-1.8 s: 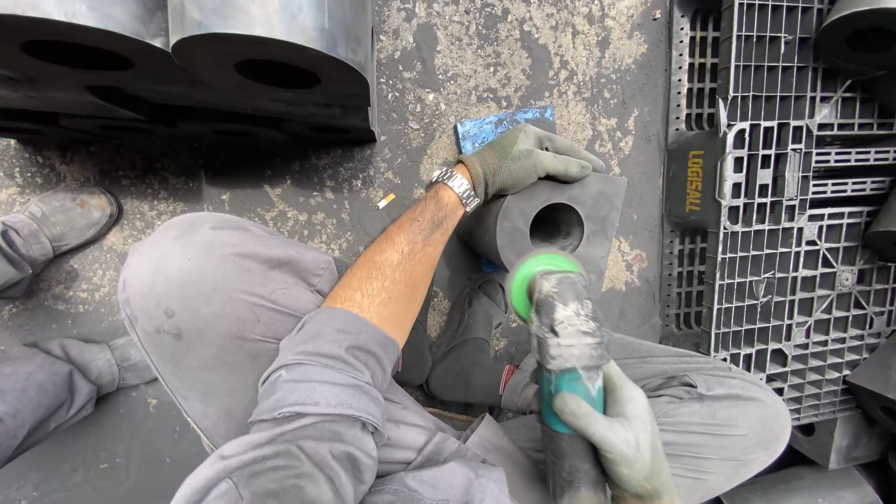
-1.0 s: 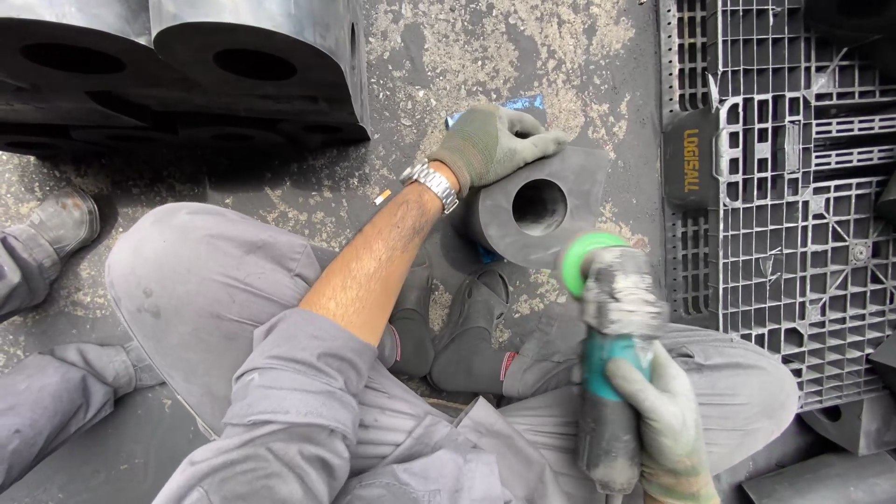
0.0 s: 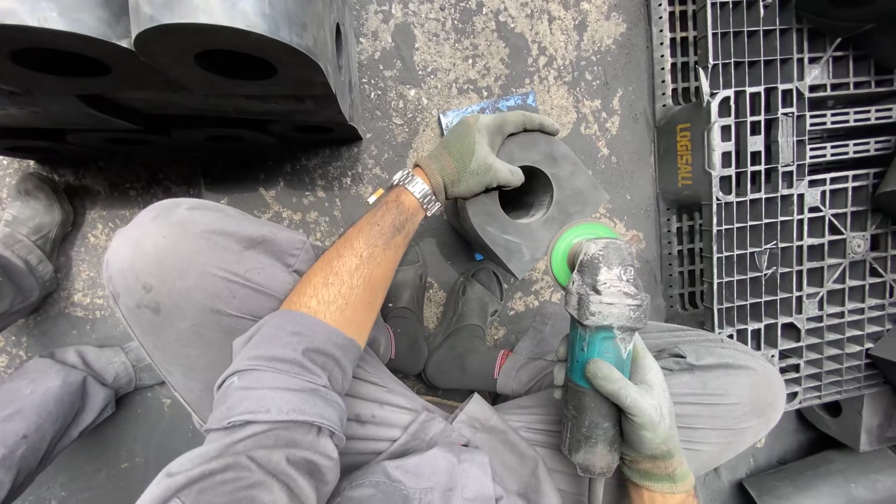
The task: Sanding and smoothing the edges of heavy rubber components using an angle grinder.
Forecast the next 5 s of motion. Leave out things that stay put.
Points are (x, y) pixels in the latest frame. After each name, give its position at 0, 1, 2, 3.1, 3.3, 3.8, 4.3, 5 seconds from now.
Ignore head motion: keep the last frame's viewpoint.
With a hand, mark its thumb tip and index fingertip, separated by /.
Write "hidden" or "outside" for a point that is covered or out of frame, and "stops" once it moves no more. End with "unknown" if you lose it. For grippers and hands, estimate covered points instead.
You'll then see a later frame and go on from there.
teal angle grinder with green disc: (599, 339) (570, 337) (555, 351) (593, 360) (635, 367) (585, 367) (573, 352) (569, 354)
left hand: (514, 182)/(553, 129) (519, 178)/(558, 127) (522, 177)/(560, 125) (521, 178)/(558, 128) (538, 178)/(549, 129) (557, 444)/(572, 406) (568, 407)/(554, 423) (566, 408)/(551, 435)
right hand: (594, 364)/(582, 330) (565, 356)/(558, 324) (547, 377)/(534, 344) (591, 386)/(577, 354) (648, 393)/(617, 347) (604, 352)/(561, 355) (584, 336)/(558, 338) (579, 340)/(554, 343)

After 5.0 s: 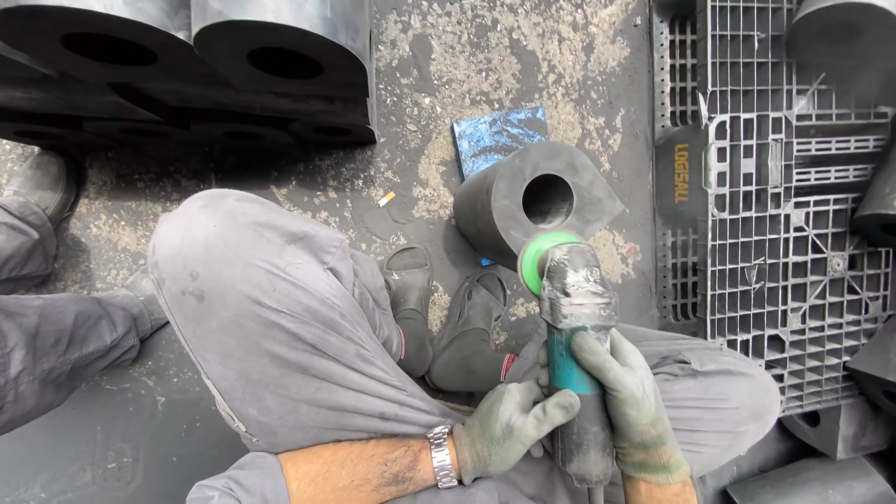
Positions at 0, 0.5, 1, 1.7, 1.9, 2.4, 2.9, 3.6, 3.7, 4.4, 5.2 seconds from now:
teal angle grinder with green disc: (574, 350) (572, 350) (569, 348) (558, 341) (563, 333) (562, 336) (568, 332) (532, 294) (538, 290) (580, 364) (580, 356)
left hand: (575, 402)/(554, 431) (570, 392)/(551, 425) (560, 389)/(550, 415) (556, 391)/(548, 412) (551, 380)/(547, 398) (552, 380)/(532, 407) (555, 376)/(532, 408) (531, 348)/(519, 374) (527, 336)/(516, 365) (578, 453)/(540, 432) (577, 435)/(555, 425)
right hand: (585, 336)/(558, 340) (581, 331)/(553, 335) (574, 333)/(548, 343) (562, 325)/(542, 332) (569, 321)/(546, 329) (568, 322)/(543, 328) (578, 320)/(553, 327) (539, 282)/(521, 289) (541, 273)/(523, 282) (591, 358)/(563, 354) (590, 346)/(567, 345)

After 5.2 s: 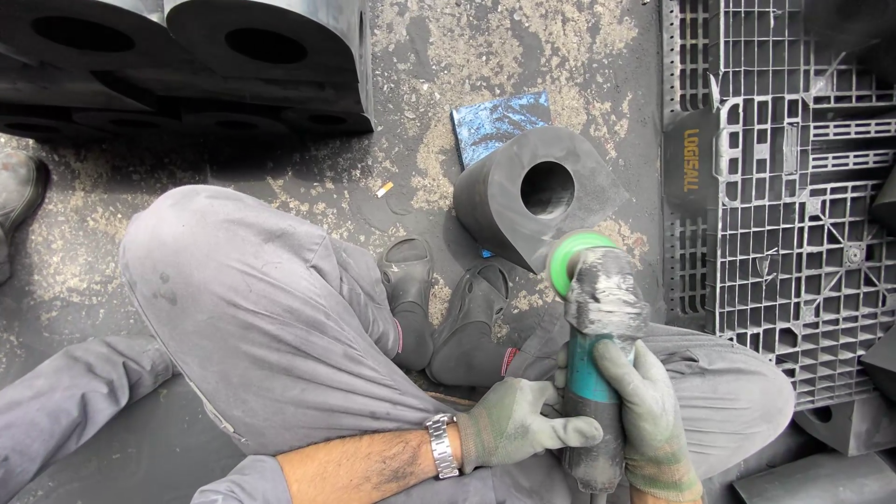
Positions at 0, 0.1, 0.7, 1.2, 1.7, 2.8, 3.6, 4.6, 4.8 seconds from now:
teal angle grinder with green disc: (596, 353) (598, 355) (594, 350) (628, 344) (647, 332) (611, 325) (620, 327) (575, 318) (598, 321)
left hand: (591, 434)/(567, 422) (592, 438)/(560, 416) (599, 432)/(578, 426) (623, 422)/(580, 413) (656, 425)/(617, 405) (626, 408)/(600, 399) (635, 415)/(596, 407) (608, 406)/(590, 389) (612, 400)/(590, 392)
right hand: (608, 342)/(582, 341) (606, 346)/(579, 343) (605, 342)/(578, 341) (647, 332)/(614, 327) (670, 323)/(625, 321) (622, 317)/(598, 319) (630, 323)/(609, 318) (579, 319)/(560, 303) (610, 312)/(587, 306)

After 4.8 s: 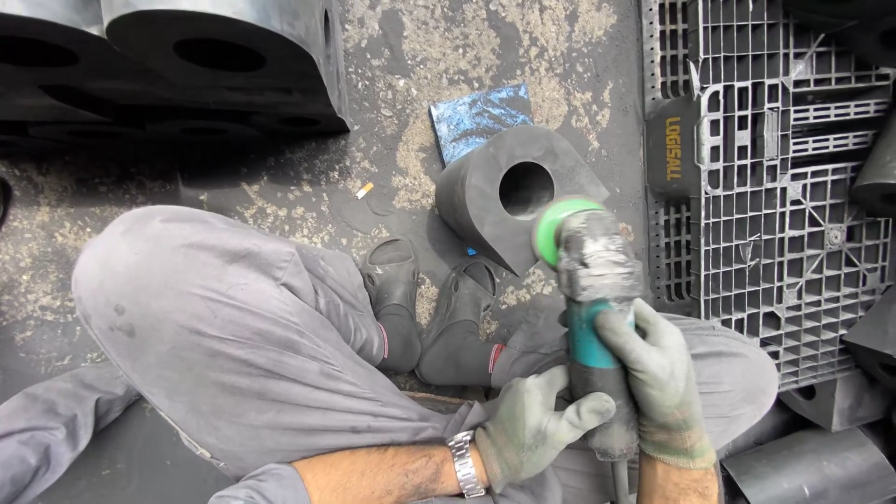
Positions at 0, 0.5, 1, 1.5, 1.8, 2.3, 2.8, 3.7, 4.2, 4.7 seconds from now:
teal angle grinder with green disc: (594, 322) (607, 322) (694, 324) (738, 342) (746, 348) (730, 363) (703, 346) (555, 285) (460, 217) (455, 205)
black D-shaped rubber block with hole: (518, 193) (518, 193) (518, 193) (518, 193) (518, 193) (518, 193) (533, 198) (524, 200) (523, 213) (522, 211)
left hand: (607, 404)/(587, 393) (612, 403)/(585, 393) (629, 390)/(613, 370) (645, 251)/(658, 169) (653, 90)/(611, 53) (565, 412)/(575, 374) (545, 263)/(544, 225) (469, 183)/(459, 176) (441, 225)/(430, 203) (436, 235)/(427, 205)
right hand: (605, 312)/(582, 306) (618, 315)/(595, 313) (745, 325)/(684, 288) (791, 348)/(732, 308) (800, 356)/(738, 315) (784, 372)/(722, 331) (751, 346)/(693, 315) (561, 274)/(537, 276) (453, 204)/(448, 203) (448, 192)/(442, 196)

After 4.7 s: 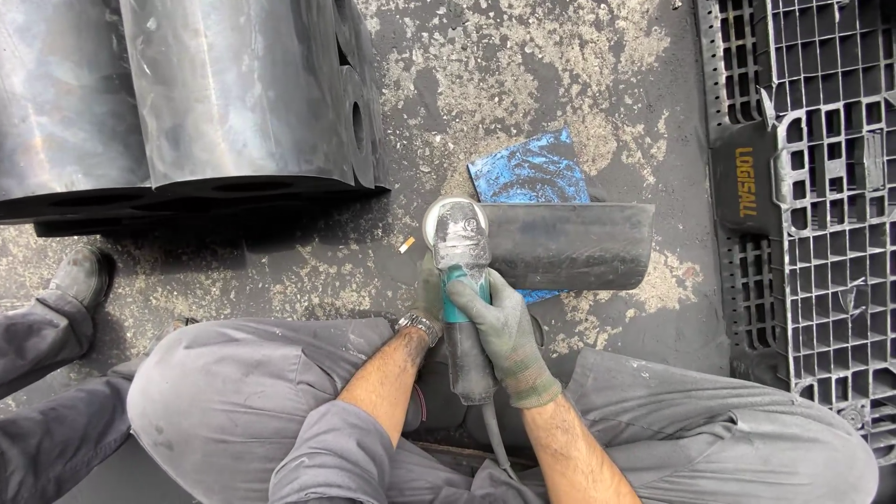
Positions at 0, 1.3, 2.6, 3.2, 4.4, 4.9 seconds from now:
teal angle grinder with green disc: (465, 291) (526, 280) (840, 452) (763, 445) (724, 411) (564, 396)
black D-shaped rubber block with hole: (552, 246) (541, 240) (534, 243) (529, 267) (532, 217) (539, 211)
left hand: (466, 282)/(454, 254) (491, 279)/(456, 254) (468, 217)/(466, 232) (457, 235)/(473, 246) (449, 196)/(469, 210) (479, 198)/(458, 218)
right hand: (455, 286)/(454, 277) (530, 267)/(520, 266) outside/(832, 413) (810, 457)/(745, 411) (751, 412)/(716, 384) (566, 397)/(558, 382)

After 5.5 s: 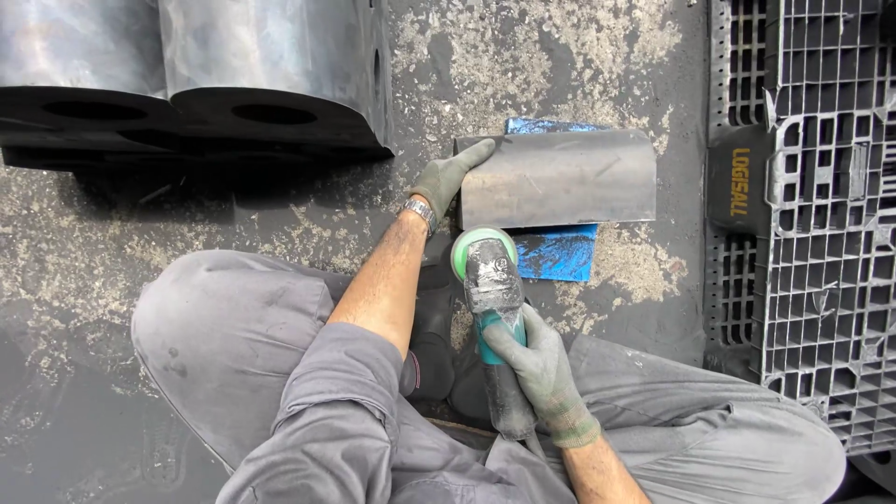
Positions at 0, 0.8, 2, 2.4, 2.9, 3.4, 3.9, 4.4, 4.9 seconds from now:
teal angle grinder with green disc: (498, 325) (533, 315) (618, 299) (649, 299) (809, 380) (859, 463) outside (838, 444) (808, 439)
black D-shaped rubber block with hole: (554, 179) (555, 179) (550, 178) (546, 180) (573, 175) (558, 192) (535, 193) (518, 182) (492, 185)
left hand: (490, 146)/(481, 166) (490, 144)/(481, 165) (484, 141)/(472, 161) (483, 142)/(468, 162) (537, 166)/(509, 130) (656, 229)/(657, 217) (546, 234)/(587, 181) (533, 229)/(548, 202) (536, 179)/(472, 143)
right hand: (490, 329)/(489, 312) (531, 313)/(523, 299) (632, 290)/(610, 285) (678, 290)/(640, 281) (874, 403)/(802, 346) outside/(869, 421) outside/(871, 434) outside/(820, 404) (868, 466)/(800, 397)

